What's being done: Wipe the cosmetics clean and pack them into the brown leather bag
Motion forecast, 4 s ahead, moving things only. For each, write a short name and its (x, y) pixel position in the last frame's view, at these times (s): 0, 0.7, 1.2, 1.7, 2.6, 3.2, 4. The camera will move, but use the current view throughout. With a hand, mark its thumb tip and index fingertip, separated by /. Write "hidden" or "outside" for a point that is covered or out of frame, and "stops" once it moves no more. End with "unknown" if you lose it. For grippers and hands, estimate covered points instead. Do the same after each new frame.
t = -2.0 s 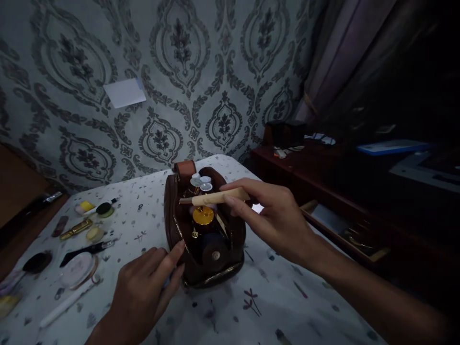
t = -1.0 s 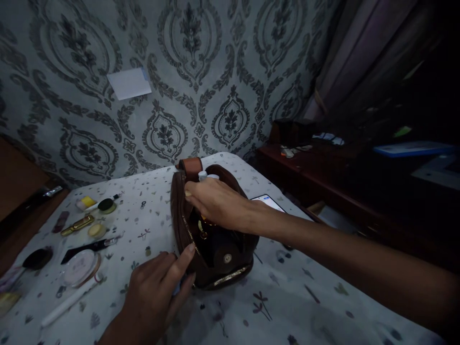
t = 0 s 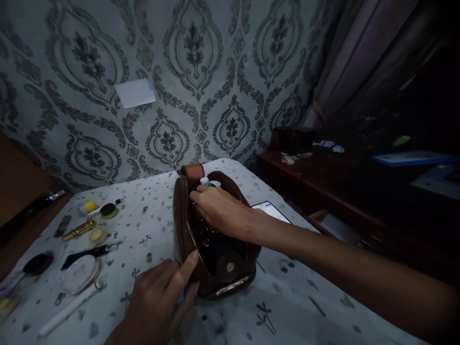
black cosmetic tube with silver cap: (88, 253) (88, 253) (88, 253) (88, 253) (80, 259) (97, 272) (117, 305)
blue cleaning cloth: (178, 295) (175, 296) hidden hidden hidden (83, 303) (99, 319)
brown leather bag: (216, 238) (214, 233) (218, 225) stops
left hand: (192, 278)/(199, 254) (189, 287)/(187, 252) (69, 250)/(70, 251) (77, 256)/(78, 262) (71, 270)/(76, 262) (97, 274)/(103, 264) (117, 280)/(123, 284)
right hand: (200, 204)/(195, 207) (187, 224)/(201, 239) (140, 327)/(160, 337) (113, 340)/outside (125, 332)/outside (125, 329)/(117, 334) (122, 323)/(119, 296)

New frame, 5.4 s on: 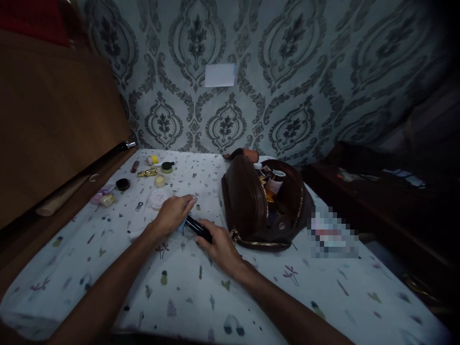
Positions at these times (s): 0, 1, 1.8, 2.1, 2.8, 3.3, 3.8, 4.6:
black cosmetic tube with silver cap: (197, 227) (198, 227) (197, 229) (198, 230) (195, 228) (194, 230) (198, 223) (205, 214)
blue cleaning cloth: (183, 223) (180, 221) (182, 213) (181, 211) (182, 210) (183, 208) (189, 214) (192, 217)
left hand: (195, 200)/(191, 210) (194, 195)/(189, 208) (190, 190)/(190, 200) (191, 190)/(190, 199) (190, 189)/(190, 199) (186, 183)/(188, 194) (187, 182)/(194, 192) unknown
right hand: (196, 238)/(191, 226) (199, 235)/(195, 222) (197, 226)/(196, 222) (196, 229)/(198, 223) (192, 234)/(193, 232) (199, 229)/(189, 233) (198, 225)/(193, 225) (202, 221)/(203, 217)

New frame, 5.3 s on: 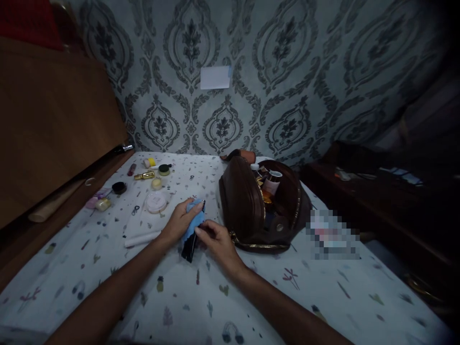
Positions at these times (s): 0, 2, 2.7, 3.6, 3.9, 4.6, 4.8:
black cosmetic tube with silver cap: (193, 238) (188, 203) (201, 197) (195, 200) (192, 199) (190, 198) (190, 210)
blue cleaning cloth: (192, 222) (172, 207) (202, 228) (195, 227) (193, 225) (191, 223) (186, 219)
left hand: (204, 203)/(199, 213) (177, 182)/(179, 196) (216, 217)/(211, 213) (207, 207)/(199, 214) (203, 204)/(198, 213) (201, 202)/(196, 210) (193, 196)/(191, 204)
right hand: (194, 228)/(197, 232) (202, 220)/(205, 224) (206, 221)/(213, 224) (201, 225)/(201, 227) (200, 224)/(200, 229) (197, 225)/(199, 232) (199, 225)/(191, 236)

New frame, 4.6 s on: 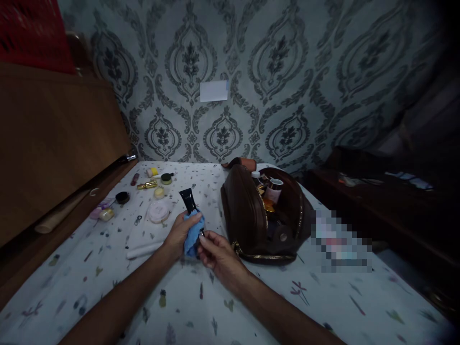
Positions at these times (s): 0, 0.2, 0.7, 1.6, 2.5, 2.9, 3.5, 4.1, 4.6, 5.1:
black cosmetic tube with silver cap: (191, 208) (192, 220) (193, 208) (261, 241) (337, 186) (281, 183) (279, 182) (315, 173) (275, 169) (281, 174)
blue cleaning cloth: (193, 234) (188, 230) (201, 239) (233, 260) (260, 232) (256, 231) (255, 230) (289, 195) (276, 191) (268, 197)
brown leather bag: (266, 213) (266, 213) (266, 213) (266, 213) (275, 216) (276, 212) (282, 206) (356, 189) stops
left hand: (202, 212)/(197, 220) (194, 206)/(193, 214) unknown
right hand: (198, 235)/(201, 242) (200, 235)/(193, 247) (199, 237)/(200, 243) (293, 232)/(279, 233) (362, 184)/(352, 185) (286, 186)/(284, 189) (280, 183)/(284, 187) (351, 170)/(351, 181) (294, 190)/(289, 174) (321, 184)/(307, 183)

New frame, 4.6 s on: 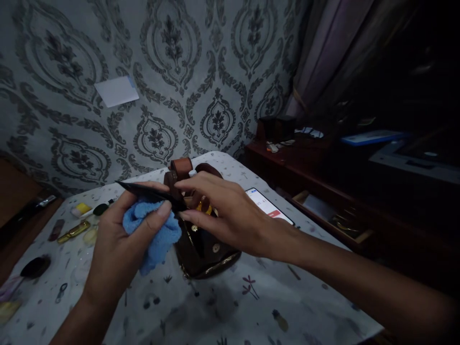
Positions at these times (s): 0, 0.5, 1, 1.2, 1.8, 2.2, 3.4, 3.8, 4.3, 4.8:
black cosmetic tube with silver cap: (155, 196) (166, 198) (220, 183) (206, 195) (200, 178) (188, 200) (185, 197) (180, 202) hidden hidden
slim white cosmetic tube: (79, 330) (79, 330) (79, 330) (79, 330) (79, 330) (79, 330) (79, 330) (79, 330) (115, 283) (141, 248)
blue cleaning cloth: (153, 231) (150, 240) (167, 246) (167, 246) (166, 248) (166, 248) (170, 249) (147, 274) (82, 334) (115, 270)
left hand: (169, 200)/(163, 190) (156, 201)/(161, 187) (179, 234)/(184, 224) (176, 236)/(182, 226) (174, 238)/(180, 223) (175, 238)/(180, 226) (178, 240)/(184, 222) (150, 272)/(158, 255) (85, 331)/(92, 310) (117, 264)/(124, 259)
right hand: (182, 215)/(172, 197) (200, 201)/(198, 196) (247, 170)/(251, 168) (225, 183)/(224, 180) (213, 168)/(221, 161) (191, 199)/(187, 197) (190, 203)/(180, 200) (192, 207)/(183, 208) (145, 322)/(136, 332) (117, 273)/(119, 263)

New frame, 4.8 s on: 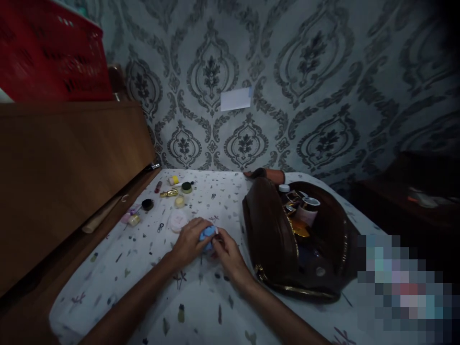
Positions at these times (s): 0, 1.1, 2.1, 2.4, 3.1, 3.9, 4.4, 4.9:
slim white cosmetic tube: (214, 231) (212, 236) (209, 242) (210, 232) (218, 237) (216, 243) (211, 237) (265, 236)
blue cleaning cloth: (208, 236) (201, 242) (198, 244) (210, 256) (210, 262) (187, 266) (193, 246) (231, 239)
left hand: (212, 233)/(214, 232) (204, 226)/(204, 231) (201, 216)/(203, 225) (213, 228)/(212, 224) (219, 239)/(217, 252) (218, 245)/(220, 247) (203, 216)/(203, 223) (237, 199)/(232, 208)
right hand: (211, 239)/(208, 233) (226, 230)/(225, 230) (207, 247)/(211, 251) (212, 244)/(214, 251) (220, 235)/(217, 232) (228, 230)/(223, 227) (222, 240)/(222, 241) (282, 252)/(271, 242)

